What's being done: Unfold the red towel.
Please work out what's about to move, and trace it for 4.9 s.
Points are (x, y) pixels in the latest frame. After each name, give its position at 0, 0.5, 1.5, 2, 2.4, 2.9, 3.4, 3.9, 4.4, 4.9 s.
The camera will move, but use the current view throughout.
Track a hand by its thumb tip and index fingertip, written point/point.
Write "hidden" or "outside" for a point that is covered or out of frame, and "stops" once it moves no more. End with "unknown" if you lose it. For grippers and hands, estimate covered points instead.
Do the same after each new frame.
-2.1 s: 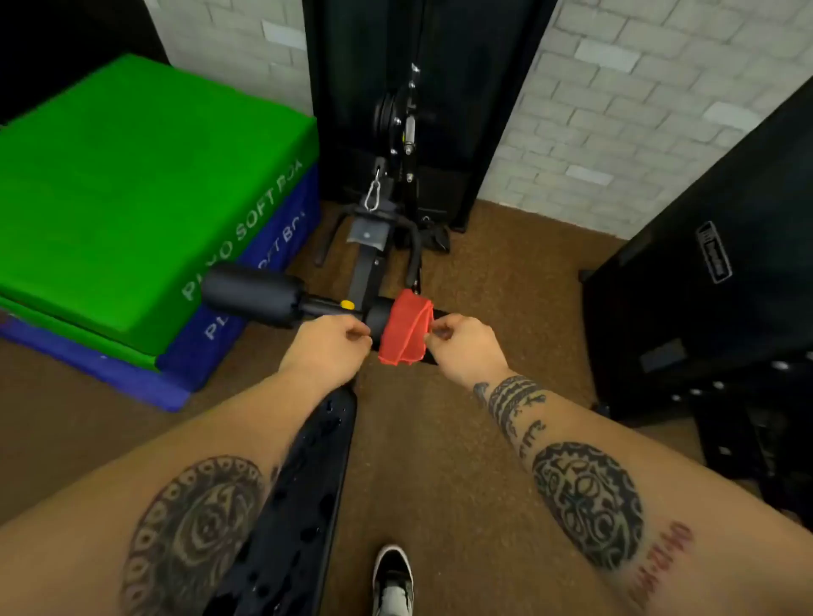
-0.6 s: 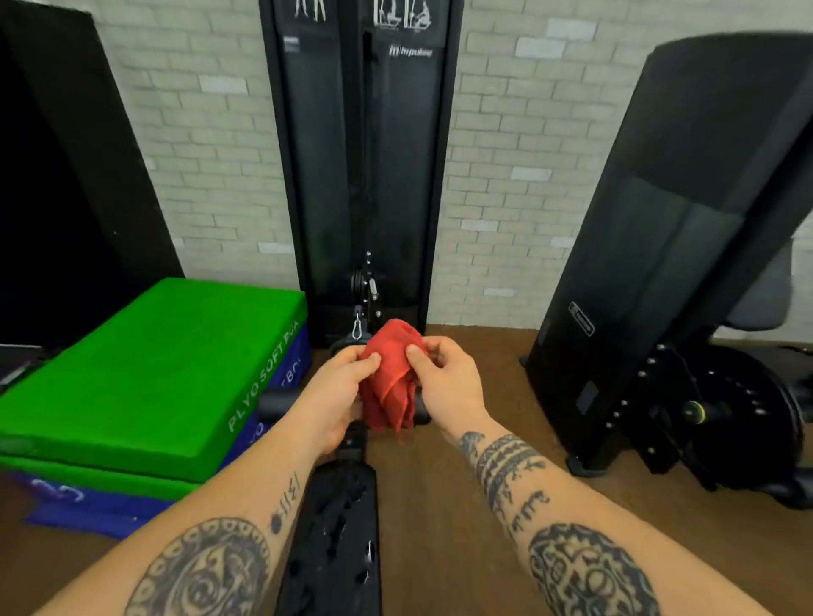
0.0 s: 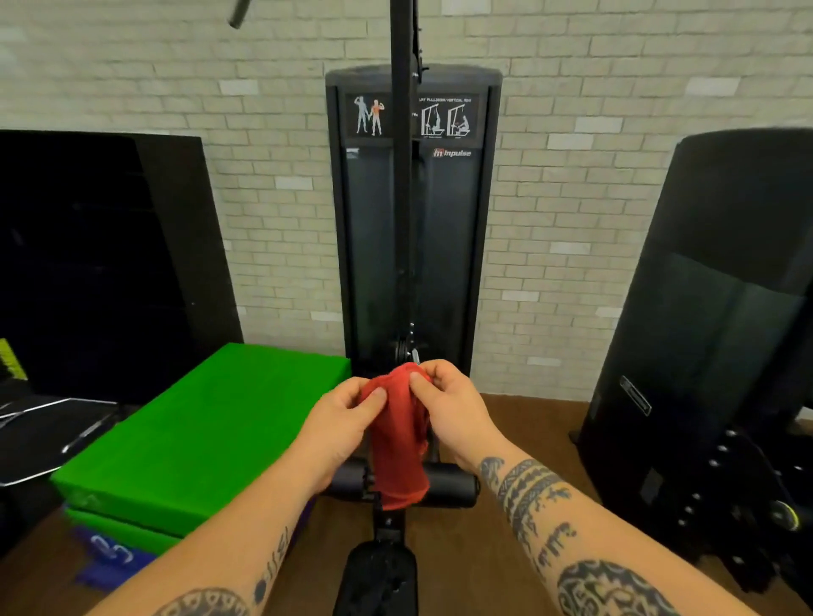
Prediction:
red towel: (398, 434) (355, 413) (368, 513) (462, 614) (590, 608) (634, 603) outside outside outside outside
left hand: (384, 389)/(390, 397) (343, 359)/(340, 361) (392, 416)/(391, 406) (524, 572)/(495, 519) (570, 512)/(584, 520) (604, 483)/(580, 479) outside (732, 502)/(745, 518) (625, 538)/(633, 555) outside/(599, 545)
right hand: (411, 374)/(407, 380) (394, 358)/(385, 357) (405, 450)/(402, 466) (505, 514)/(485, 508) (661, 538)/(621, 528) outside (794, 543)/(790, 529) outside (773, 604)/outside outside/(702, 603)

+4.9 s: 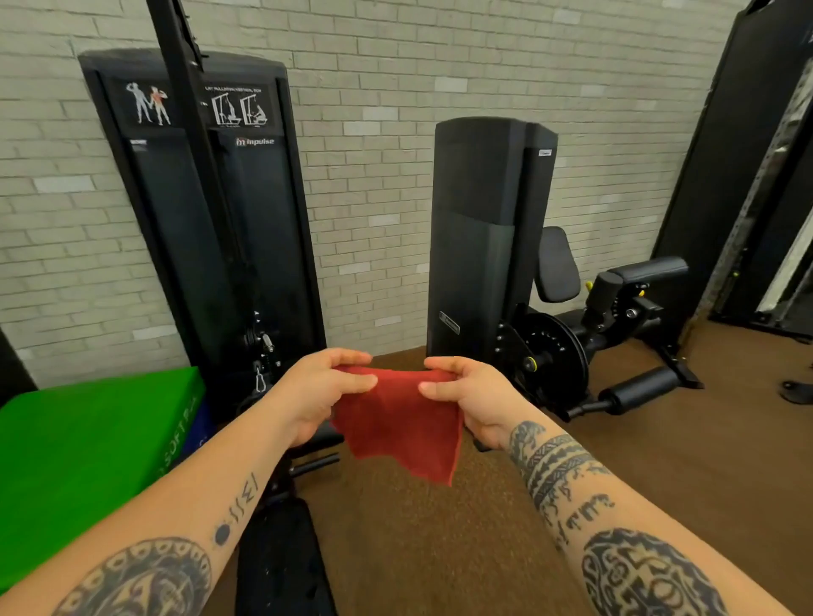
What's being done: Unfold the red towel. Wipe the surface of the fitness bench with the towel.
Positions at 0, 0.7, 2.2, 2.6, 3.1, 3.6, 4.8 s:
red towel: (401, 420) (303, 433) (251, 545) outside outside (291, 604) (308, 545)
left hand: (374, 386)/(370, 359) (263, 381)/(270, 385) (212, 577)/(215, 573) outside outside outside outside
right hand: (417, 392)/(420, 366) (336, 384)/(342, 396) (238, 537)/(226, 534) outside outside (289, 606)/(275, 603) (312, 538)/(298, 545)

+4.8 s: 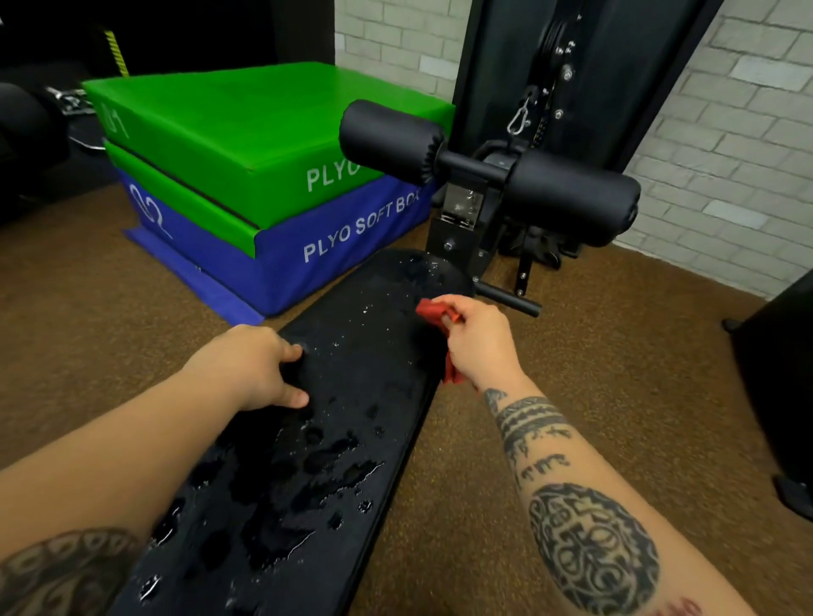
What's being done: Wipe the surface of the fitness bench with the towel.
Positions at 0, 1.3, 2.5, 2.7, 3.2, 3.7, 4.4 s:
red towel: (441, 323) (406, 395) (422, 505) (350, 468) (388, 448) (429, 407) (453, 298)
left hand: (308, 400)/(302, 344) (297, 401)/(294, 365) (292, 469)/(285, 408) (293, 471)/(286, 412) (288, 445)/(284, 409) (387, 389)/(388, 352) (398, 360)/(366, 290)
right hand: (454, 320)/(426, 307) (411, 399)/(398, 376) (420, 467)/(371, 463) (382, 475)/(336, 469) (416, 463)/(376, 439) (432, 391)/(418, 373) (453, 309)/(451, 292)

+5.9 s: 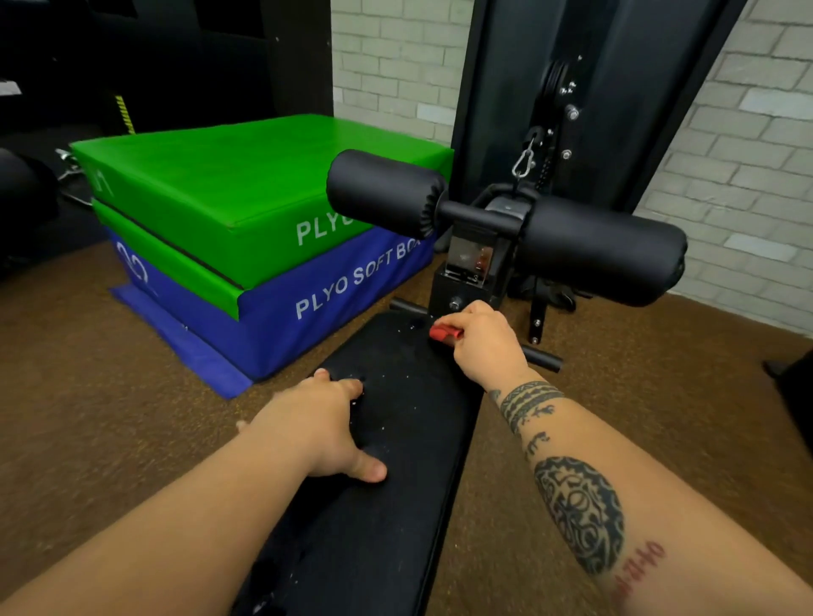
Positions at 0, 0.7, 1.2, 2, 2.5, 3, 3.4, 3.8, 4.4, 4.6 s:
red towel: (445, 334) (439, 310) (404, 304) (488, 377) (476, 481) (337, 499) (321, 518) (390, 438) (448, 395) (436, 373)
left hand: (390, 485)/(361, 378) (383, 481)/(361, 375) (381, 481)/(361, 376) (385, 479)/(359, 378) (399, 442)/(390, 398) (319, 412)/(328, 412) (324, 445)/(319, 424) (356, 360)/(392, 372) (327, 479)/(290, 406) (319, 474)/(294, 404)
right hand: (448, 335)/(433, 324) (443, 313)/(429, 304) (406, 307)/(401, 301) (483, 344)/(476, 338) (494, 413)/(479, 408) (417, 433)/(383, 431) (347, 427)/(369, 404) (378, 409)/(395, 348) (448, 407)/(449, 395) (441, 376)/(446, 370)

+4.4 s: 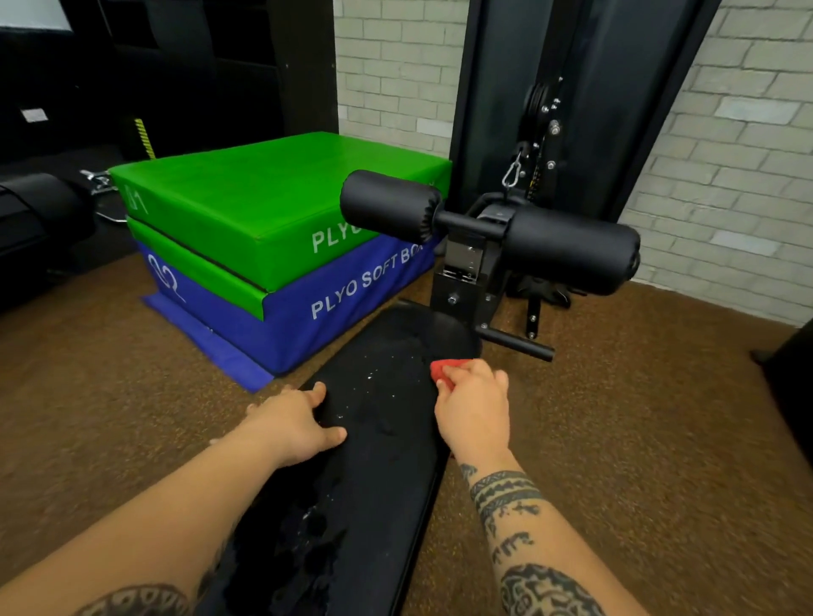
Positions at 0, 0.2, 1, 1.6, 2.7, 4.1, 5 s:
red towel: (446, 370) (436, 354) (419, 338) (415, 363) (395, 407) (301, 378) (368, 338)
left hand: (351, 432)/(318, 381) (344, 430)/(321, 380) (343, 429)/(321, 374) (342, 427)/(319, 374) (341, 425)/(320, 373) (313, 329)/(310, 335) (365, 341)/(351, 338)
right hand: (446, 378)/(447, 371) (440, 356)/(445, 352) (418, 324)/(411, 322) (417, 369)/(398, 364) (406, 414)/(387, 418) (424, 371)/(422, 359) (435, 375)/(460, 357)

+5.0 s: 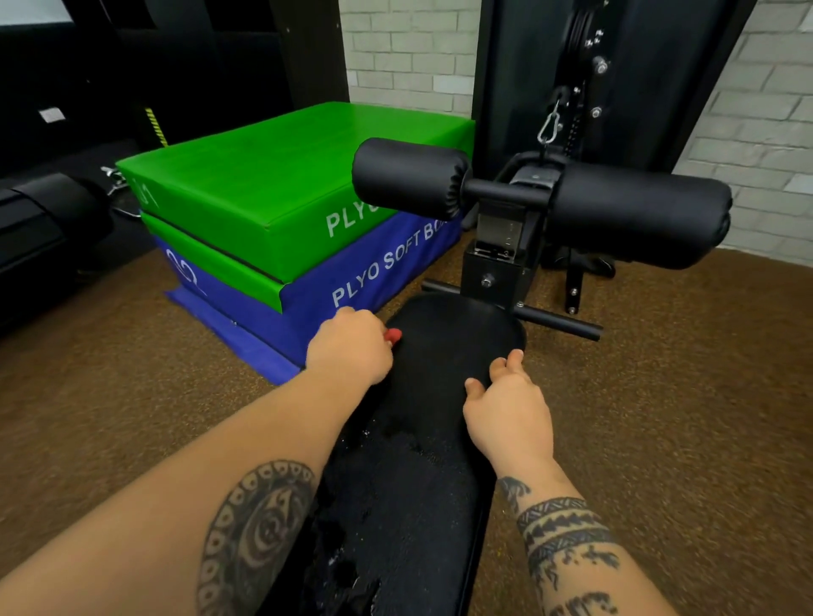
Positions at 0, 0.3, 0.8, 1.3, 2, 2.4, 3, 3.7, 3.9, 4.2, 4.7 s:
red towel: (393, 335) (408, 325) (388, 307) (336, 348) (389, 375) (339, 335) (387, 372) (326, 421) (395, 432) (450, 416) (382, 410)
left hand: (390, 339)/(374, 335) (408, 330)/(407, 319) (389, 309)/(385, 306) (339, 337)/(340, 339) (394, 376)/(381, 374) (344, 337)/(334, 336) (390, 380)/(384, 371) (328, 378)/(338, 369) (372, 385)/(404, 392) (216, 489)/(224, 470) (245, 521)/(251, 481)
right hand: (474, 377)/(501, 353) (474, 375)/(499, 351) (473, 374)/(496, 351) (473, 370)/(494, 347) (447, 415)/(511, 368) (448, 412)/(510, 366) (446, 412)/(508, 366) (407, 390)/(407, 377) (373, 413)/(384, 363) (453, 427)/(455, 377) (385, 420)/(381, 407)

